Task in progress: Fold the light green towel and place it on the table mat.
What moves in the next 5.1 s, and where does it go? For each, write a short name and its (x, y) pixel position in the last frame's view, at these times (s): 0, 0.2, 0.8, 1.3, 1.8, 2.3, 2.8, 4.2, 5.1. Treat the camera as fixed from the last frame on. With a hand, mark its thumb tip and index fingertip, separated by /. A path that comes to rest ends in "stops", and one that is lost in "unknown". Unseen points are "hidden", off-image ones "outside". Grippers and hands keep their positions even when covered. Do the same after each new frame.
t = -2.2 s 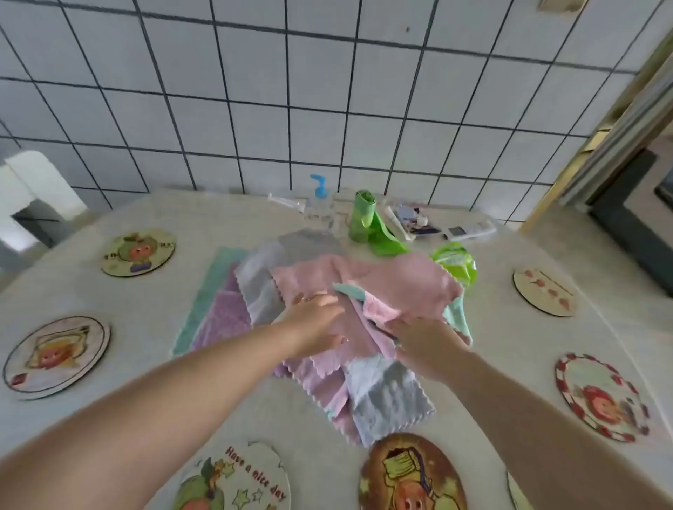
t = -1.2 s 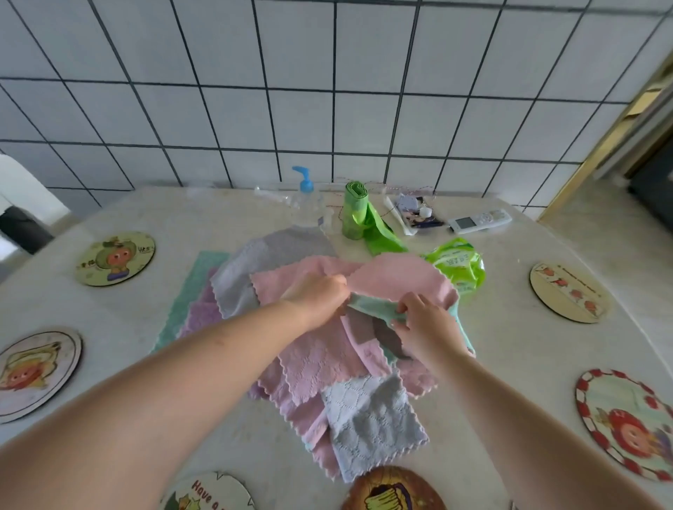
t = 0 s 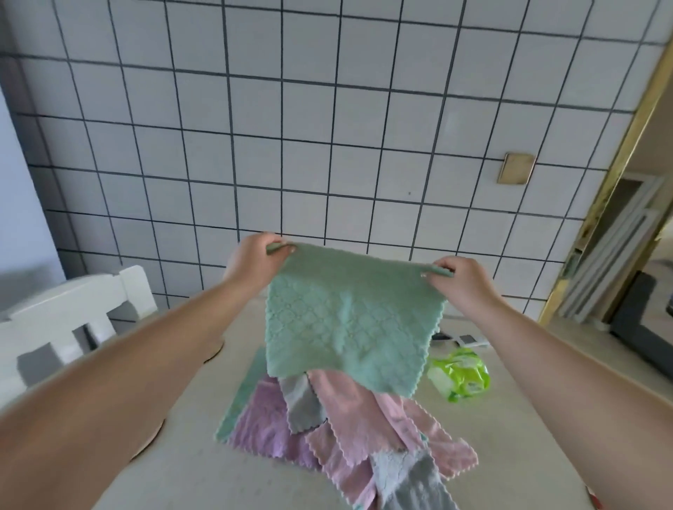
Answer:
light green towel with pink back: (352, 315) (335, 319) (293, 428) outside outside outside outside outside outside
left hand: (293, 245)/(289, 250) (263, 253)/(263, 265) (199, 396)/(207, 396) outside outside outside outside/(221, 505) outside outside
right hand: (422, 272)/(424, 273) (401, 267)/(404, 279) (376, 388)/(367, 400) outside outside outside outside/(360, 508) outside outside

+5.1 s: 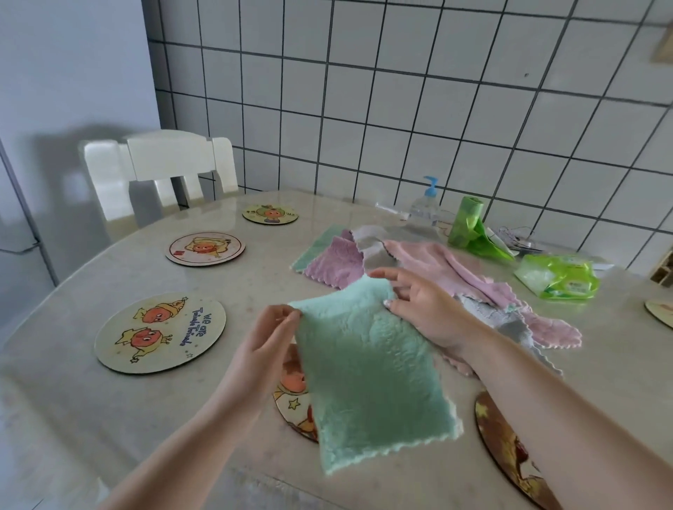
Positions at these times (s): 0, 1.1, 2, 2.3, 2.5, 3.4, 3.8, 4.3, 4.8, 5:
light green towel with pink back: (368, 373) (346, 424) (358, 342) (358, 346) (357, 347) (353, 347) (356, 342) (332, 267) (291, 211) (277, 207)
left hand: (300, 320)/(310, 317) (282, 443)/(323, 409) (324, 323)/(307, 338) (328, 320)/(316, 333) (324, 318)/(307, 325) (340, 338)/(323, 305) (332, 332)/(335, 311) (309, 256)/(316, 234) (266, 198)/(272, 188) (253, 196)/(261, 186)
right hand: (383, 301)/(365, 278) (408, 455)/(375, 427) (397, 339)/(412, 357) (393, 337)/(408, 352) (394, 330)/(403, 338) (370, 338)/(390, 312) (376, 345)/(385, 306) (359, 273)/(354, 255) (311, 209)/(310, 188) (290, 203)/(291, 191)

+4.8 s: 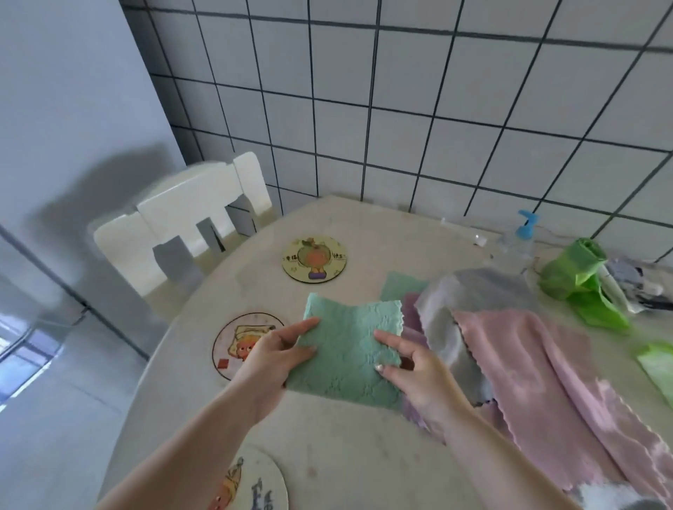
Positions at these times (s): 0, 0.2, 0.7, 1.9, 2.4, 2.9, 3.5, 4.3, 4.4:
light green towel with pink back: (347, 349) (326, 309) (312, 252) (320, 253) (313, 255) stops
light green towel with pink back: (547, 389) (547, 389) (547, 389) (547, 389) (547, 389) (547, 389) (523, 351) outside outside
left hand: (316, 348)/(320, 321) (295, 306)/(304, 285) (284, 248)/(300, 234) (315, 258)/(316, 240) (405, 337)/(420, 319) (487, 426)/(501, 405) (520, 377)/(528, 355) outside/(535, 504) (503, 506)/(493, 497)
right hand: (375, 366)/(371, 329) (343, 320)/(342, 294) (330, 269)/(329, 250) (321, 266)/(334, 245) (421, 353)/(430, 332) (502, 489)/(506, 438) (576, 406)/(555, 380) outside outside

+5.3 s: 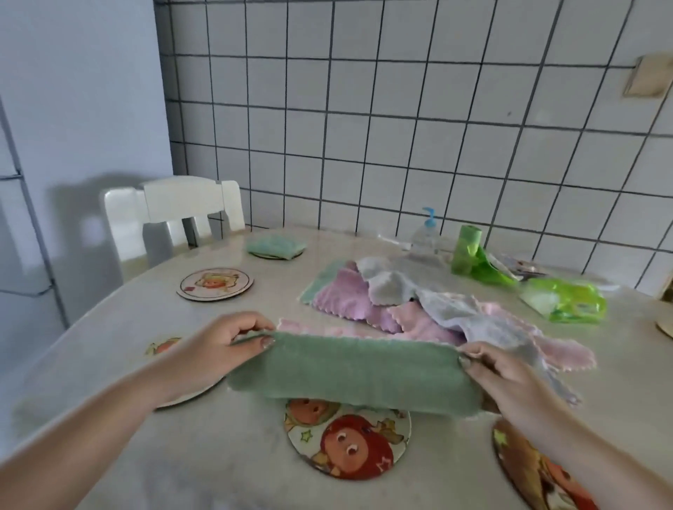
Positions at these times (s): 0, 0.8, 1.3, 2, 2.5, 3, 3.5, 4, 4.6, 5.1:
light green towel with pink back: (357, 370) (363, 404) (363, 403) (367, 399) (363, 394) (343, 390) (347, 390) (369, 419) (352, 442) (352, 449)
left hand: (275, 338)/(286, 341) (293, 356)/(295, 353) (298, 338)/(296, 326) (309, 338)/(307, 308) (364, 375)/(352, 341) (369, 421)/(373, 414) (362, 413)/(368, 414) (299, 350)/(310, 358) (297, 415)/(320, 395) (304, 466)/(328, 450)
right hand: (457, 361)/(448, 364) (450, 378)/(446, 377) (439, 362)/(434, 357) (440, 351)/(442, 343) (386, 382)/(398, 348) (370, 355)/(364, 341) (356, 353)/(360, 356) (382, 351)/(360, 332) (407, 423)/(386, 402) (421, 491)/(394, 469)

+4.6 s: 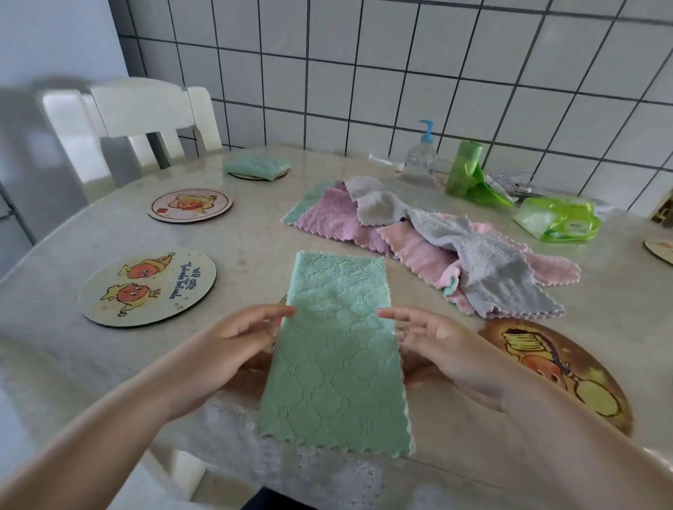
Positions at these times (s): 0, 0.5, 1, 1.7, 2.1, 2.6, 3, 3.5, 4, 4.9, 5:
light green towel with pink back: (339, 352) (339, 358) (343, 340) (347, 327) (347, 330) (339, 335) (345, 332) (356, 245) (271, 195) (194, 202) (194, 201)
left hand: (280, 327)/(304, 308) (288, 373)/(313, 358) (289, 379)/(301, 381) (317, 307)/(317, 258) (330, 291)/(336, 268) (317, 324)/(317, 276) (307, 329)/(317, 297) (321, 247)/(332, 213) (226, 206)/(251, 180) (150, 200)/(180, 192) (152, 200)/(177, 190)
right hand: (392, 333)/(372, 314) (403, 391)/(378, 373) (396, 381)/(384, 385) (397, 329)/(393, 328) (380, 299)/(368, 276) (353, 330)/(363, 285) (377, 350)/(376, 301) (387, 283)/(385, 229) (300, 205)/(292, 178) (213, 213)/(214, 202) (212, 210)/(215, 197)

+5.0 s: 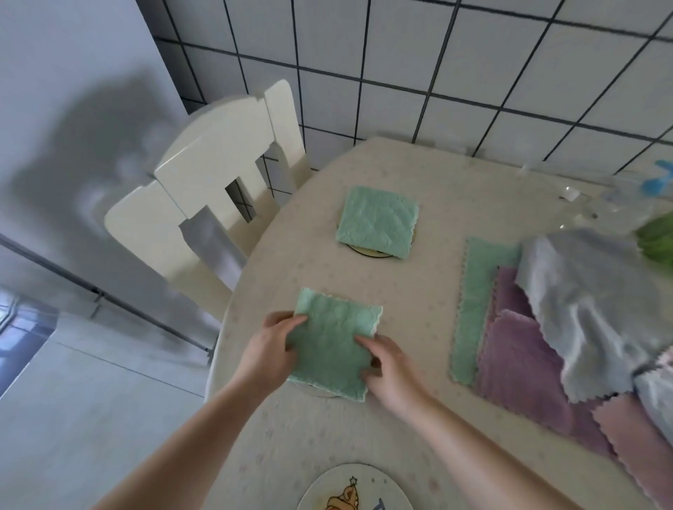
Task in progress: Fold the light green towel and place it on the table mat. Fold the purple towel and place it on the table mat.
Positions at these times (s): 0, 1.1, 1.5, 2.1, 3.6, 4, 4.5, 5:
purple towel with grey back: (592, 303) (592, 303) (592, 303) (593, 301) outside outside outside (537, 501)
left hand: (284, 348)/(302, 313) (426, 358)/(427, 343) (581, 438)/(577, 418) (599, 400)/(591, 376) outside outside outside outside
right hand: (365, 371)/(357, 331) (483, 402)/(503, 354) (659, 486)/(648, 434) (636, 393)/(628, 361) outside outside outside outside

